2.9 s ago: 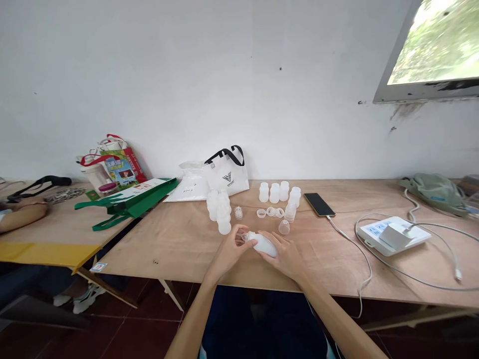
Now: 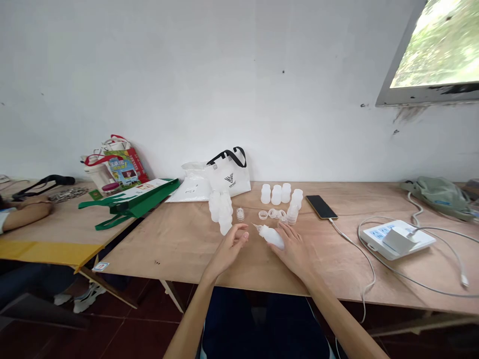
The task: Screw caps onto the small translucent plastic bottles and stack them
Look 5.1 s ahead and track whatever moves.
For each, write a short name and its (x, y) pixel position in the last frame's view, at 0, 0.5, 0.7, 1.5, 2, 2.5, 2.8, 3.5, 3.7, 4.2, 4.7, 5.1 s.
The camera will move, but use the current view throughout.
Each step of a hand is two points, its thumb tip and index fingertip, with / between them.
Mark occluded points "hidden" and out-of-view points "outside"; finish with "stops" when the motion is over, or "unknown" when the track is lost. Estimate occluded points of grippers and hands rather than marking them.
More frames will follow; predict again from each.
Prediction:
translucent baby bottle with nipple: (272, 236) (280, 235) (281, 235) (282, 237) (279, 244) (277, 247) (278, 251) (271, 251) (265, 252) (226, 224) (208, 221) (210, 221)
clear dome cap: hidden hidden hidden (253, 239) (255, 244) (252, 241) (255, 243) (249, 241) (244, 231) (216, 203) (204, 209) (207, 212)
left hand: (248, 233)/(249, 228) (249, 235)/(250, 229) (249, 234)/(250, 229) (258, 240)/(255, 235) (267, 250)/(262, 242) (263, 247)/(260, 244) (266, 248)/(260, 246) (265, 247)/(256, 240) (260, 242)/(253, 232) (229, 225)/(222, 213) (211, 223)/(203, 217) (215, 224)/(207, 216)
right hand: (271, 241)/(273, 231) (279, 241)/(278, 229) (280, 241)/(277, 227) (279, 247)/(277, 234) (276, 252)/(271, 238) (271, 257)/(266, 241) (270, 259)/(269, 255) (264, 261)/(261, 237) (263, 268)/(263, 229) (259, 262)/(262, 225) (265, 259)/(259, 243) (262, 259)/(256, 248)

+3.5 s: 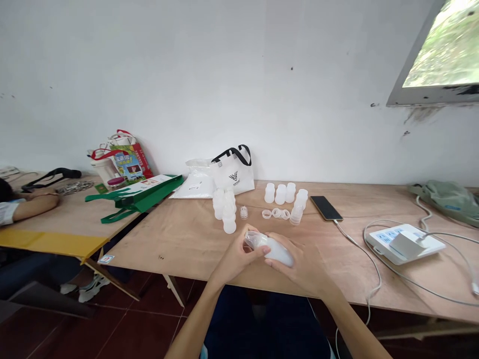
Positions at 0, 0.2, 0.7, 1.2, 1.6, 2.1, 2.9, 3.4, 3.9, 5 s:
translucent baby bottle with nipple: (276, 250) (270, 251) (231, 221) (212, 218) (214, 218) (216, 214) stops
clear dome cap: (254, 239) (249, 229) (221, 199) (208, 205) (211, 209) (214, 205) stops
left hand: (270, 245)/(261, 239) (265, 240)/(258, 230) (234, 222)/(227, 210) (215, 219)/(207, 213) (218, 221)/(211, 213) (217, 220)/(210, 210) (212, 216)/(204, 209) (259, 247)/(265, 239) stops
right hand: (268, 260)/(265, 236) (268, 267)/(268, 227) (263, 260)/(267, 224) (268, 257)/(263, 241) (265, 257)/(259, 246) (263, 257)/(258, 246) (263, 256)/(258, 246) (265, 253)/(262, 240) stops

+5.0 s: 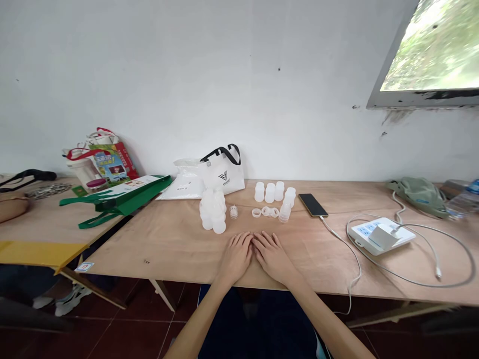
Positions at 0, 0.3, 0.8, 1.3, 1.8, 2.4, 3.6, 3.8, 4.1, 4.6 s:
left hand: (249, 247)/(256, 238) (249, 246)/(254, 238) (249, 247)/(254, 238) (249, 247)/(255, 238) (249, 246)/(255, 238) (249, 247)/(255, 238) (240, 224)/(242, 208) (236, 221)/(241, 209) (235, 221)/(242, 209) (241, 216)/(247, 206)

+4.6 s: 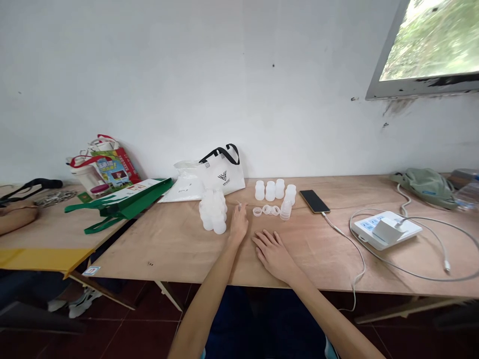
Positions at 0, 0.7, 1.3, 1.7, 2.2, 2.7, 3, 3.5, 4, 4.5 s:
clear silicone nipple: (240, 207) (241, 207) (241, 207) (241, 207) (241, 209) (243, 207) (242, 207) (241, 206) (242, 206) (249, 226)
left hand: (242, 215)/(248, 205) (241, 210)/(246, 203) (241, 211)/(245, 203) (242, 211)/(243, 202) (243, 212)/(241, 201) (242, 211)/(245, 204) (240, 207)/(244, 202) (239, 205)/(242, 201) (241, 204)/(245, 200) (250, 227)/(254, 227)

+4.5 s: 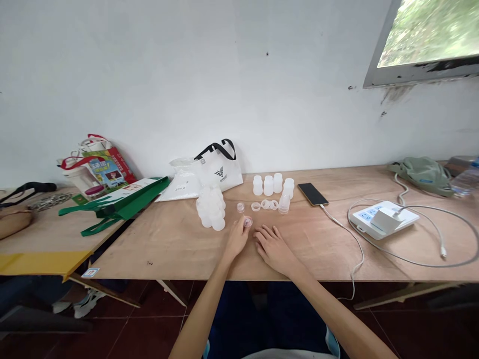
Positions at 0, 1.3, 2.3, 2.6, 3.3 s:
clear silicone nipple: (248, 222) (247, 231) (254, 239) (251, 243) hidden
left hand: (249, 223)/(253, 223) (242, 232)/(246, 225) (237, 237)/(240, 227) (250, 243)/(252, 235) (245, 235)/(248, 231)
right hand: (258, 244)/(252, 238) (258, 245)/(248, 236) (258, 243)/(248, 236) (256, 246)/(244, 234) (264, 236)/(254, 223)

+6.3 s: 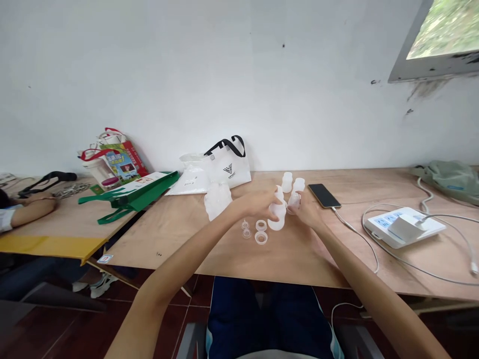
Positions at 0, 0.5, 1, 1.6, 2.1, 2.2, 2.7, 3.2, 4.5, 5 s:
pair of translucent open bottles: (277, 210) (276, 229) (278, 230) (277, 227) (277, 227) (277, 227) (277, 222) stops
clear dome cap: (295, 200) (301, 195) (297, 211) (292, 233) stops
clear dome cap: (293, 204) (299, 199) (295, 209) (289, 221) stops
left hand: (277, 219)/(272, 215) (278, 242)/(278, 233) (275, 240)/(276, 234) (258, 225)/(253, 233) (269, 253)/(268, 255) (269, 250)/(269, 252) (266, 240)/(265, 245) (241, 226)/(243, 236) (243, 233)/(246, 231) (250, 234)/(248, 231)

